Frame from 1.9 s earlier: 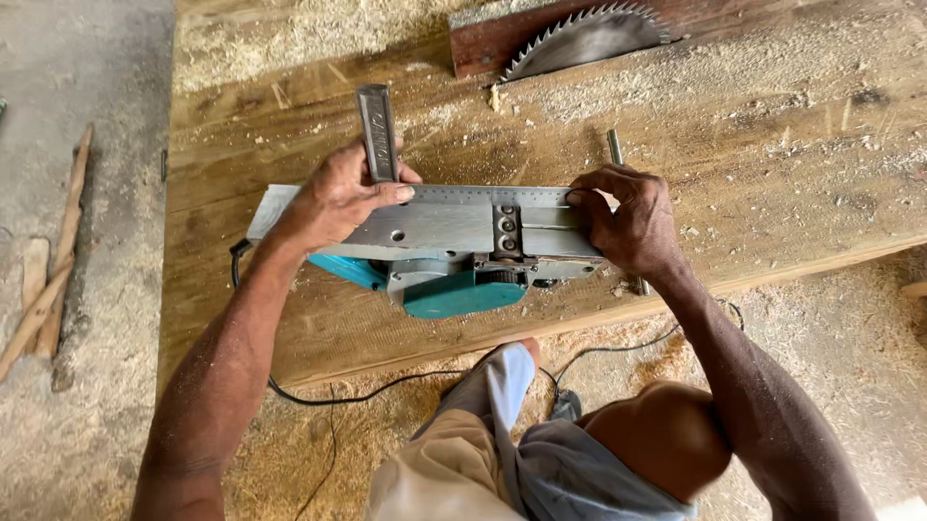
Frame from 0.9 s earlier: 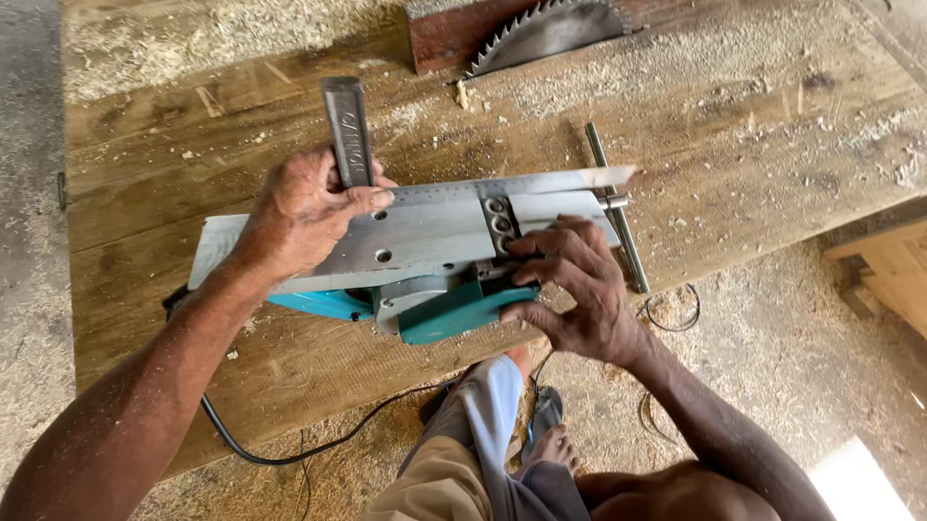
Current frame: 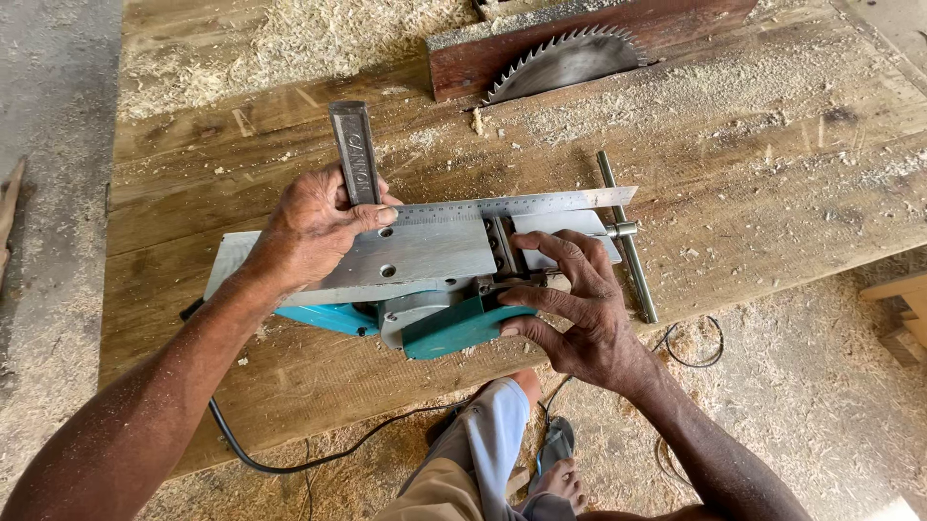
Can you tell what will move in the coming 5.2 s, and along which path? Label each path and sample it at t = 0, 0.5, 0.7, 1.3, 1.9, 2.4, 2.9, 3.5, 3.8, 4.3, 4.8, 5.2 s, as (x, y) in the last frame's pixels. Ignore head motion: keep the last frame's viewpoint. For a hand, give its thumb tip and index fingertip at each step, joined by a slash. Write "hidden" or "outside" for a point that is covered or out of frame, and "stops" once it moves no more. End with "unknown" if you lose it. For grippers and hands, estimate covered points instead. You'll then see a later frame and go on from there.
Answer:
metal try square: (427, 211) (428, 214) (431, 214) (430, 213) (433, 248) (437, 252) (437, 252) (437, 252) (435, 249) (491, 231) (658, 148) (664, 201)
left hand: (388, 218)/(381, 202) (391, 218)/(384, 201) (393, 217)/(384, 203) (392, 215)/(385, 201) (388, 251)/(384, 234) (397, 256)/(387, 237) (398, 255)/(390, 232) (399, 254)/(390, 233) (394, 253)/(385, 233) (445, 223)/(439, 192) (497, 182)/(486, 193) (506, 216)/(490, 216)
right hand: (504, 336)/(504, 299) (504, 338)/(500, 301) (505, 336)/(499, 299) (501, 338)/(506, 296) (503, 332)/(513, 290) (505, 332)/(512, 290) (501, 333)/(508, 292) (501, 329)/(499, 294) (500, 331)/(500, 293) (584, 251)/(601, 210) (708, 240)/(719, 244) (694, 261)/(708, 268)

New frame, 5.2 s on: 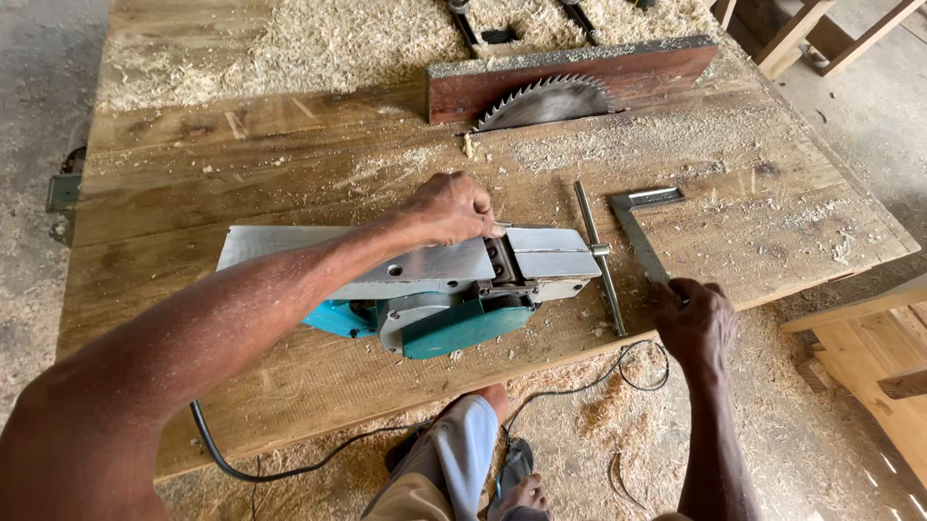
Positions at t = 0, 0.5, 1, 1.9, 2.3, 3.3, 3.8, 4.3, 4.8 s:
left hand: (497, 233)/(482, 232) (496, 237)/(496, 237) (476, 233)/(478, 228) (481, 232)/(481, 229) (496, 229)/(490, 234) (502, 240)/(489, 236) stops
right hand: (657, 287)/(669, 294) (547, 243)/(542, 244) (515, 244)/(517, 252) (509, 245)/(508, 251) (513, 244)/(507, 247) (519, 246)/(516, 254) (518, 266)/(519, 272) stops

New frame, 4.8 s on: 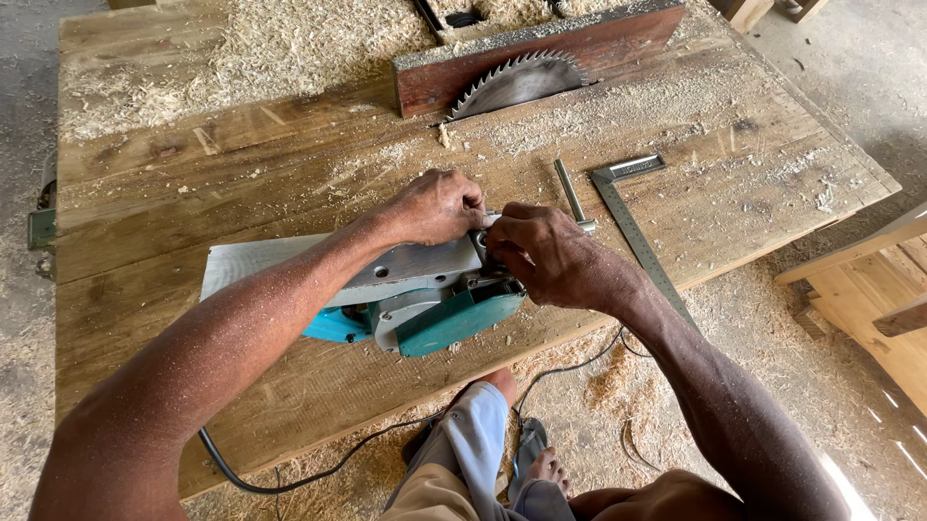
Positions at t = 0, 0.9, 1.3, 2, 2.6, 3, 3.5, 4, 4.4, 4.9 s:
right hand: (498, 255)/(497, 257) (508, 265)/(512, 262) (514, 265)/(510, 263) (509, 270)/(510, 267) (512, 268)/(513, 266) (511, 266)/(512, 264) (512, 268)/(513, 266) (512, 266)/(512, 266) (511, 267)/(513, 265) (509, 244)/(500, 246)

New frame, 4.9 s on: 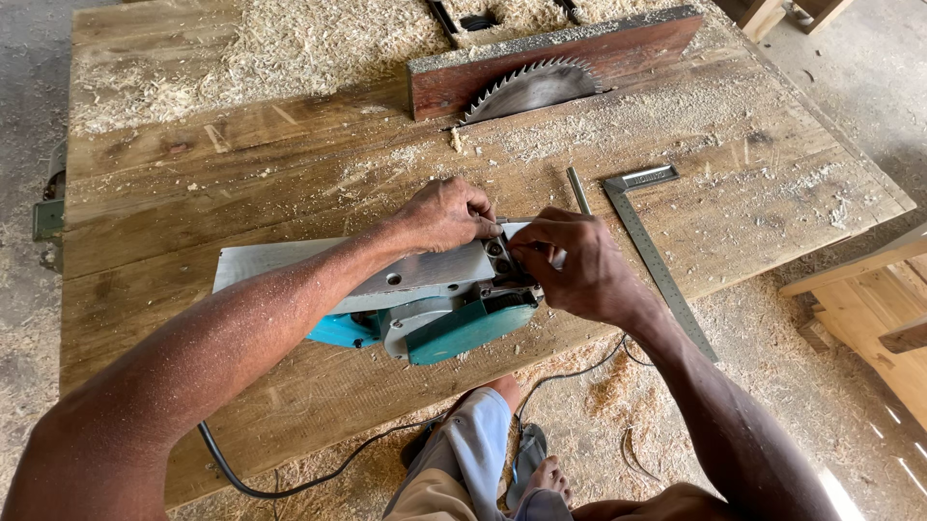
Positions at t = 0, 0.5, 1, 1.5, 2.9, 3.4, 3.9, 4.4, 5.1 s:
right hand: (521, 250)/(512, 251) (506, 242)/(505, 246) (504, 243)/(500, 244) (512, 276)/(516, 266) (520, 274)/(521, 273) (520, 277)/(519, 270) (523, 273)/(521, 269) (507, 259)/(510, 266) (510, 265)/(515, 261)

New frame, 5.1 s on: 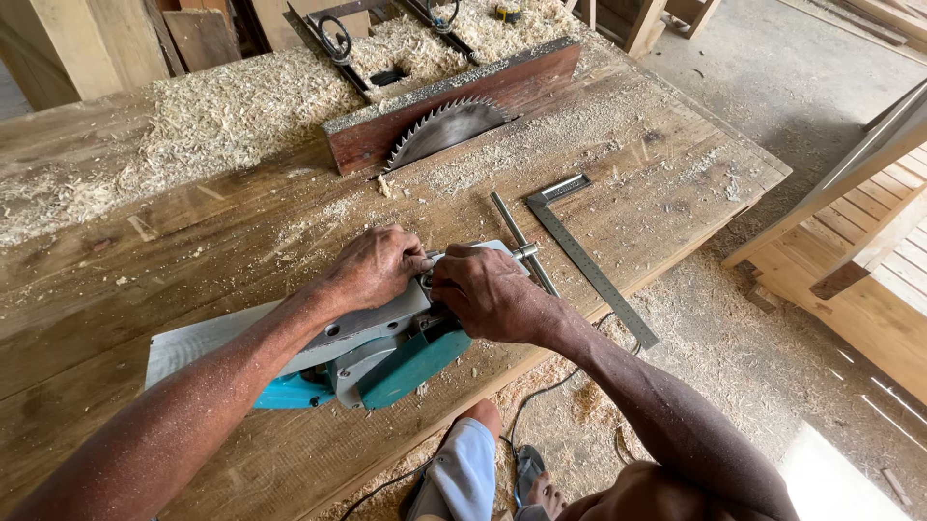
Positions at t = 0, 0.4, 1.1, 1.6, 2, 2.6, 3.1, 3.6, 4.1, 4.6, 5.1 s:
right hand: (437, 297)/(442, 292) (438, 293)/(443, 294) (449, 301)/(454, 293) (448, 305)/(452, 301) (448, 304)/(453, 303) (447, 303)/(451, 304) (446, 304)/(453, 305) (445, 303)/(458, 306) (448, 304)/(455, 304) (450, 304)/(447, 300) (449, 306)/(444, 302)

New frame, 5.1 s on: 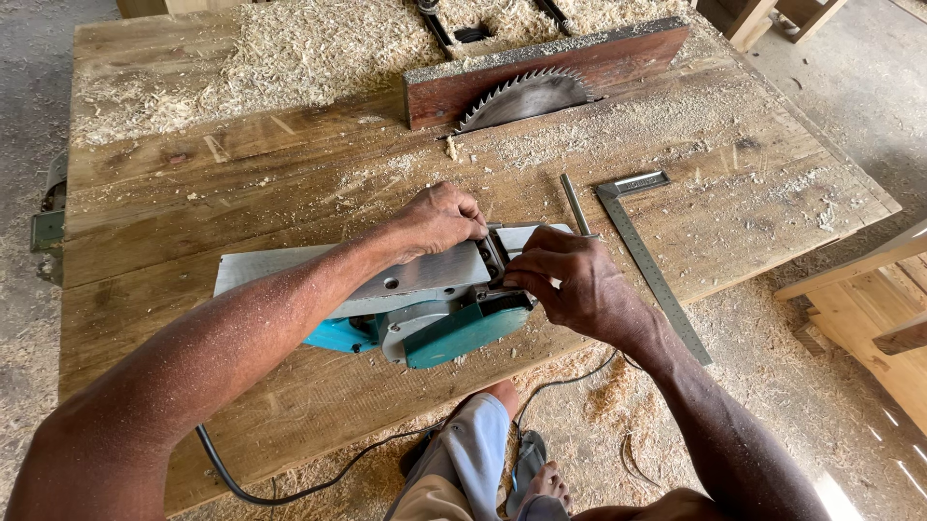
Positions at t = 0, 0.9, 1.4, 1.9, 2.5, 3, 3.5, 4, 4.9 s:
left hand: (482, 236)/(480, 235) (480, 236)/(481, 237) (478, 234)/(479, 232) (484, 230)/(476, 234) (485, 233)/(473, 234) (485, 235)/(475, 235) (473, 244)/(469, 239) (462, 232)/(461, 226) (471, 239)/(468, 233)
right hand: (515, 279)/(511, 274) (514, 276)/(514, 264) (509, 275)/(506, 264) (504, 273)/(503, 271) (503, 279)/(505, 268) (510, 276)/(505, 272) (508, 256)/(498, 263) (486, 247)/(491, 245) (489, 253)/(493, 245)

